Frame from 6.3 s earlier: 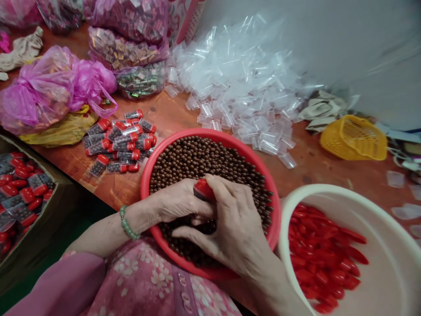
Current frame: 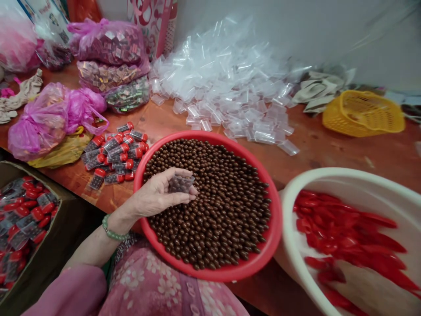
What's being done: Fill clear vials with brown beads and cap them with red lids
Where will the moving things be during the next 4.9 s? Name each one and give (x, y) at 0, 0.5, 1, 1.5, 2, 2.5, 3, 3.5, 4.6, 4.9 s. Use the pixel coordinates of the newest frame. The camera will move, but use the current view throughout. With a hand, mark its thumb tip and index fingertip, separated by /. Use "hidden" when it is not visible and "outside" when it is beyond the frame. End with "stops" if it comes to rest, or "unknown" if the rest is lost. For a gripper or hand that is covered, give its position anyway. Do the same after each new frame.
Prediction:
clear plastic vial: (181, 184) (181, 187) (184, 195) (179, 186) (177, 193) (174, 188) (174, 180) (177, 179) (177, 175) (185, 182)
red plastic lid: hidden hidden hidden (248, 187) (205, 185) (220, 183) (198, 181) (200, 187) (206, 182) (209, 170)
left hand: (195, 198)/(192, 177) (196, 199)/(194, 183) (205, 206)/(199, 195) (194, 202)/(194, 193) (191, 206)/(195, 198) (191, 202)/(189, 192) (200, 186)/(189, 184) (198, 183)/(186, 180) (201, 176)/(191, 178) (205, 192)/(201, 185)

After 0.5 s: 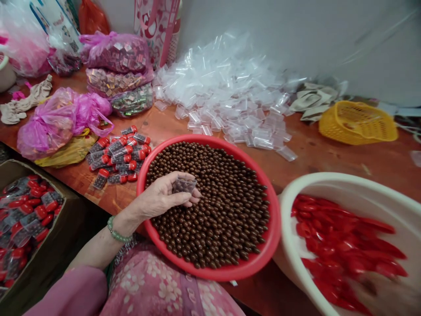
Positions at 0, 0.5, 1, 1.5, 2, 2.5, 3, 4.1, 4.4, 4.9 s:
clear plastic vial: (184, 186) (186, 194) (181, 185) (179, 192) (176, 187) (177, 179) (180, 178) (180, 175) (187, 182) (187, 186)
red plastic lid: hidden hidden (246, 185) (206, 184) (220, 182) (200, 181) (202, 187) (207, 182) (210, 170) (197, 176)
left hand: (198, 197)/(195, 183) (206, 203)/(201, 194) (196, 200)/(196, 192) (193, 204)/(196, 197) (193, 200)/(191, 191) (201, 185)/(191, 183) (200, 182)/(188, 180) (202, 175)/(193, 178) (206, 190)/(202, 185) (212, 196)/(203, 195)

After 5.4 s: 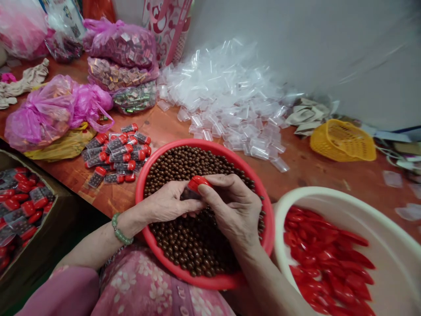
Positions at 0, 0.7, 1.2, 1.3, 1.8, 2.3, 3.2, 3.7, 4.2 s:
clear plastic vial: (191, 193) (186, 186) (182, 186) (182, 186) (188, 187) (137, 151) (146, 140) hidden hidden
red plastic lid: (198, 183) (190, 176) (186, 177) (186, 177) (192, 178) (142, 141) (154, 138) hidden hidden
clear plastic vial: hidden hidden hidden hidden hidden hidden (213, 128) (215, 156) (208, 176)
left hand: (221, 208)/(198, 207) (213, 198)/(199, 201) (210, 197)/(197, 198) (210, 197)/(197, 198) (220, 203)/(203, 198) (156, 150)/(151, 146) (157, 139)/(156, 131) (180, 166)/(185, 155) (181, 171)/(186, 159)
right hand: (200, 186)/(203, 184) (177, 200)/(188, 172) (177, 197)/(184, 177) (176, 197)/(184, 177) (180, 199)/(188, 167) (203, 169)/(207, 142) (209, 133)/(210, 125) (214, 153)/(212, 153) (204, 179)/(198, 172)

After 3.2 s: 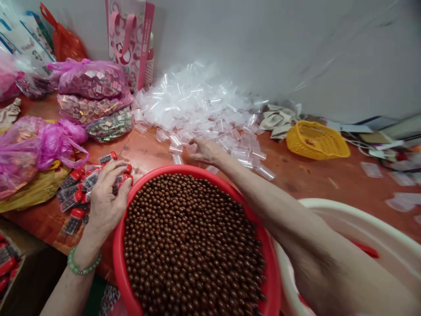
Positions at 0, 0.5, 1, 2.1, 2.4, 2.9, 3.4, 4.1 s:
clear plastic vial: (192, 149) (195, 185) (191, 211) (177, 216) (178, 226) (176, 228) (174, 238) (172, 235)
left hand: (130, 179)/(129, 169) (159, 207)/(163, 190) (162, 209)/(166, 194) (164, 209)/(172, 201) (170, 228)/(179, 203) (185, 241)/(189, 212) (184, 249)/(192, 238) (183, 247)/(191, 236)
right hand: (189, 154)/(190, 146) (194, 184)/(193, 181) (187, 216)/(182, 206) (180, 234)/(170, 229) (181, 249)/(166, 222) (188, 252)/(174, 224) (183, 261)/(185, 241) (178, 256)/(196, 248)

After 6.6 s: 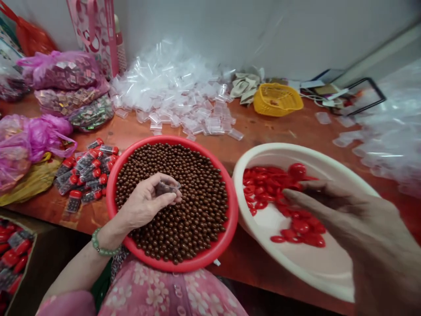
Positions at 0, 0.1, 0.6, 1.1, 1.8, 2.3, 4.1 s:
clear plastic vial: (167, 190) (167, 189) (155, 188) (159, 188) (158, 186) (162, 191) (155, 192)
red plastic lid: (297, 171) (245, 172) (176, 182) (179, 186) (176, 182) (164, 181) (156, 181)
left hand: (182, 196)/(177, 188) (184, 198)/(178, 190) (176, 189)/(170, 188) (180, 195)/(175, 191) (174, 191)/(170, 186) (177, 200)/(177, 197) (163, 187)/(169, 201)
right hand: (281, 190)/(284, 188) (244, 193)/(246, 188) (175, 201)/(176, 206) (176, 204)/(175, 182) (179, 187)/(171, 173) (168, 188)/(159, 176) (153, 206)/(150, 172)

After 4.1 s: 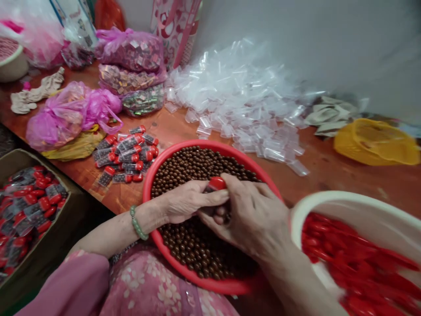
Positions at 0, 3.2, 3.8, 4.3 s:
clear plastic vial: hidden (210, 192) (227, 187) (230, 191)
left hand: (239, 194)/(223, 209) (204, 200)/(218, 196) (229, 205)/(240, 192) (231, 199)/(249, 185)
right hand: (197, 207)/(214, 172) (283, 234)/(279, 234) (282, 240)/(276, 239) unknown

